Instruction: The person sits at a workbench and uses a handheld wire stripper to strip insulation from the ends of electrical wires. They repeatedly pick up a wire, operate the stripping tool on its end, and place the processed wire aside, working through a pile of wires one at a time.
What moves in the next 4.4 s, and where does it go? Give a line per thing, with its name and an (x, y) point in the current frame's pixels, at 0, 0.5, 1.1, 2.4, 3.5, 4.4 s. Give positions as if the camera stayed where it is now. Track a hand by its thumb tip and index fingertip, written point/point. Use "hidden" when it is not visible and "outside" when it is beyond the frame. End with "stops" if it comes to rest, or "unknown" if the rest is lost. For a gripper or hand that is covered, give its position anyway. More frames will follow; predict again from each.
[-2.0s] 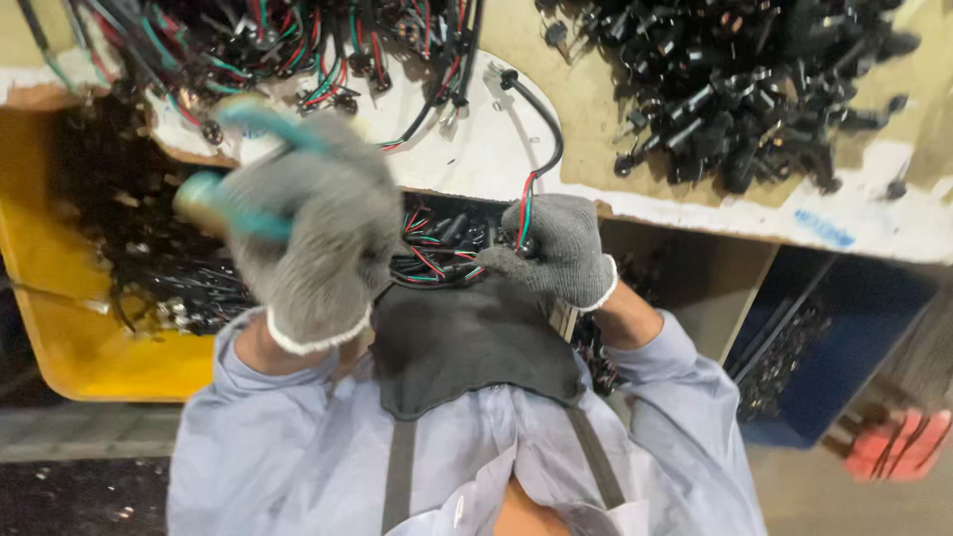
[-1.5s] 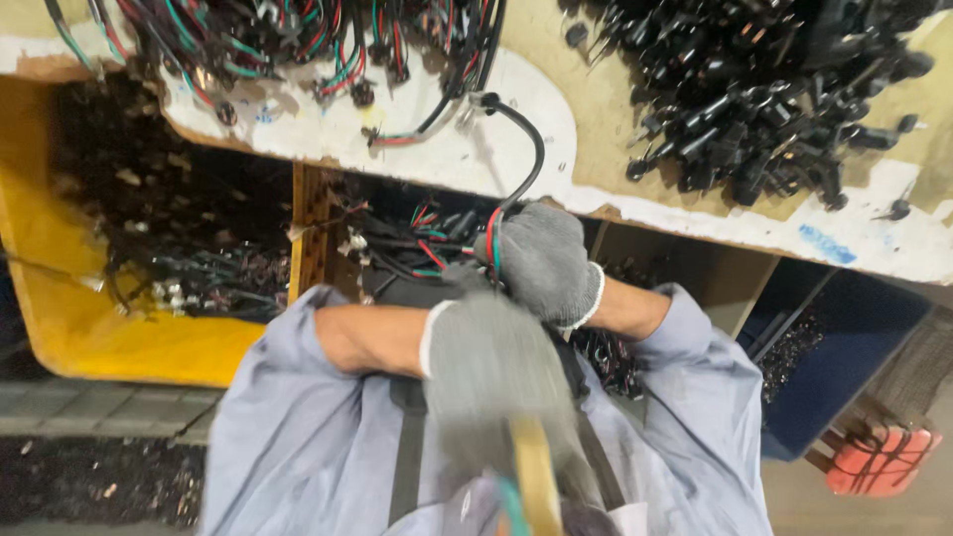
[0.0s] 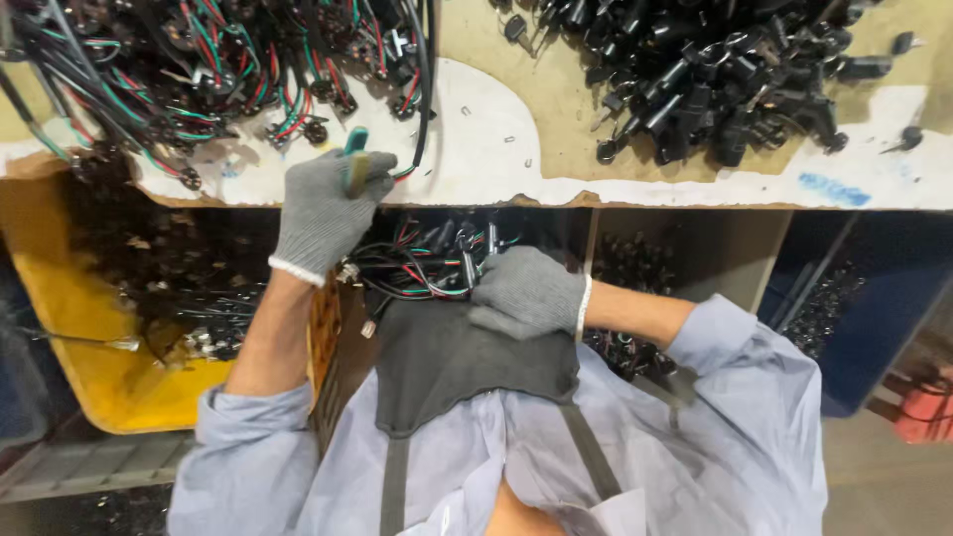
teal-handled wire stripper: (354, 161) (376, 167) (394, 157) (414, 74) (421, 207) (487, 490)
black-sleeved wire harness: (426, 101) (433, 100) (435, 84) (416, 272) hidden hidden
black-sleeved wire harness: hidden hidden hidden (433, 41) (479, 159) (415, 225)
black key switch barrel: hidden (668, 115) (555, 159) (449, 239) hidden hidden
black key switch barrel: hidden hidden hidden hidden (482, 253) (443, 293)
left hand: (388, 180)/(389, 166) (382, 179)/(394, 165) (401, 180)/(414, 148) (426, 96)/(403, 83) (462, 232)/(468, 184) (486, 425)/(522, 407)
right hand: (472, 325)/(493, 304) (652, 137)/(649, 120) (520, 139)/(543, 126) (458, 326)/(450, 272) (471, 302)/(481, 225) (453, 300)/(442, 277)

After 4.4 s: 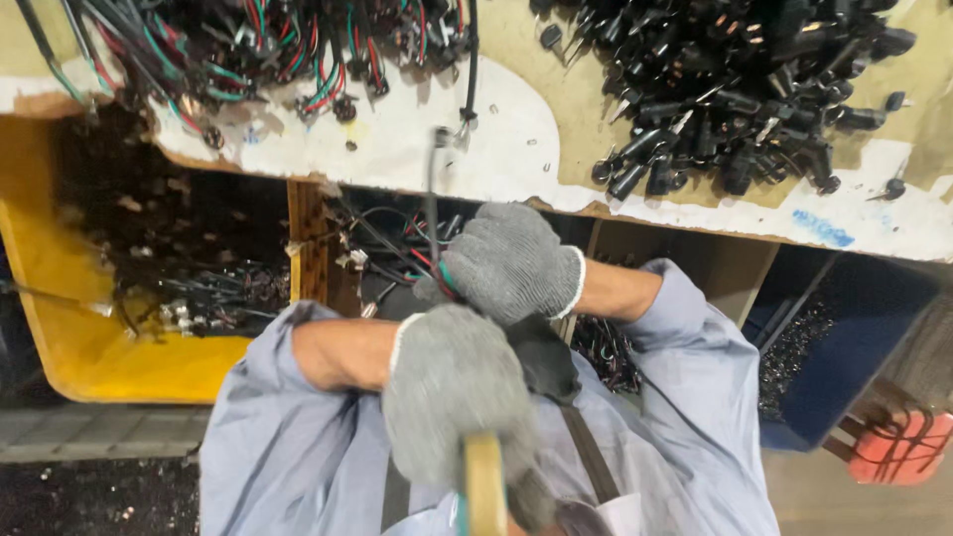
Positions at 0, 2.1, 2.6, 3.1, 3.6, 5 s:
teal-handled wire stripper: (479, 484) hidden (460, 141) (413, 144) (428, 150) (326, 249)
black-sleeved wire harness: (432, 216) (422, 295) stops
black-sleeved wire harness: hidden hidden (534, 116) (494, 103) (501, 102) (534, 185)
bunch of wire harnesses: hidden outside (501, 49) stops
black key switch barrel: hidden (563, 136) (703, 176) (622, 79) (705, 122) (485, 259)
left hand: (483, 419)/(522, 404) (543, 6)/outside (487, 129)/(483, 107) (429, 171)/(436, 146) (448, 182)/(440, 163) (459, 268)/(463, 268)
right hand: (461, 293)/(454, 269) (544, 141)/(575, 127) (677, 157)/(695, 149) (592, 82)/(609, 69) (663, 118)/(685, 96) (476, 260)/(492, 239)

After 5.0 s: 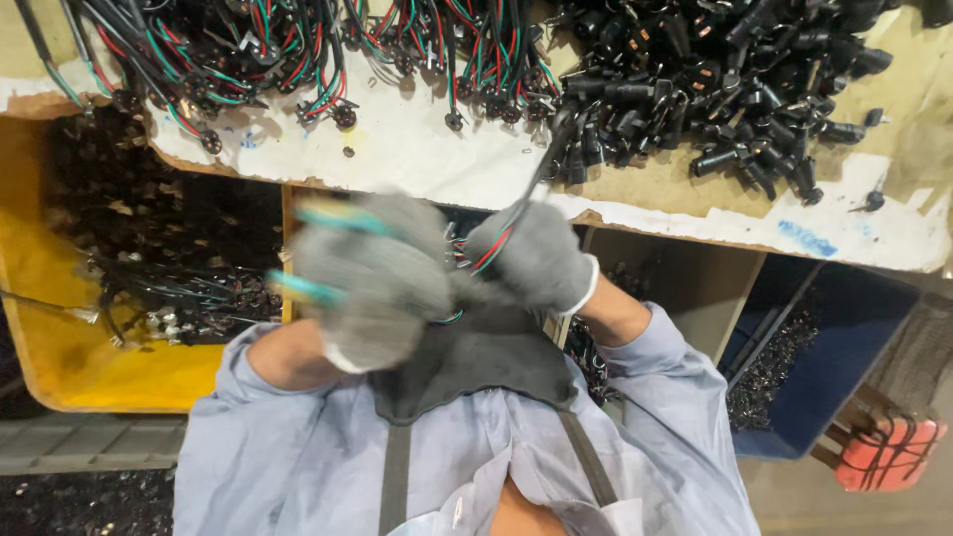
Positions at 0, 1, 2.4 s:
teal-handled wire stripper: (325, 253) (402, 135) (399, 290)
black-sleeved wire harness: hidden (436, 80) (446, 173)
left hand: (456, 273)/(460, 273) (425, 158)/(412, 139) (474, 349)/(481, 312)
right hand: (470, 266)/(487, 246) (557, 172)/(584, 168) (463, 290)/(478, 267)

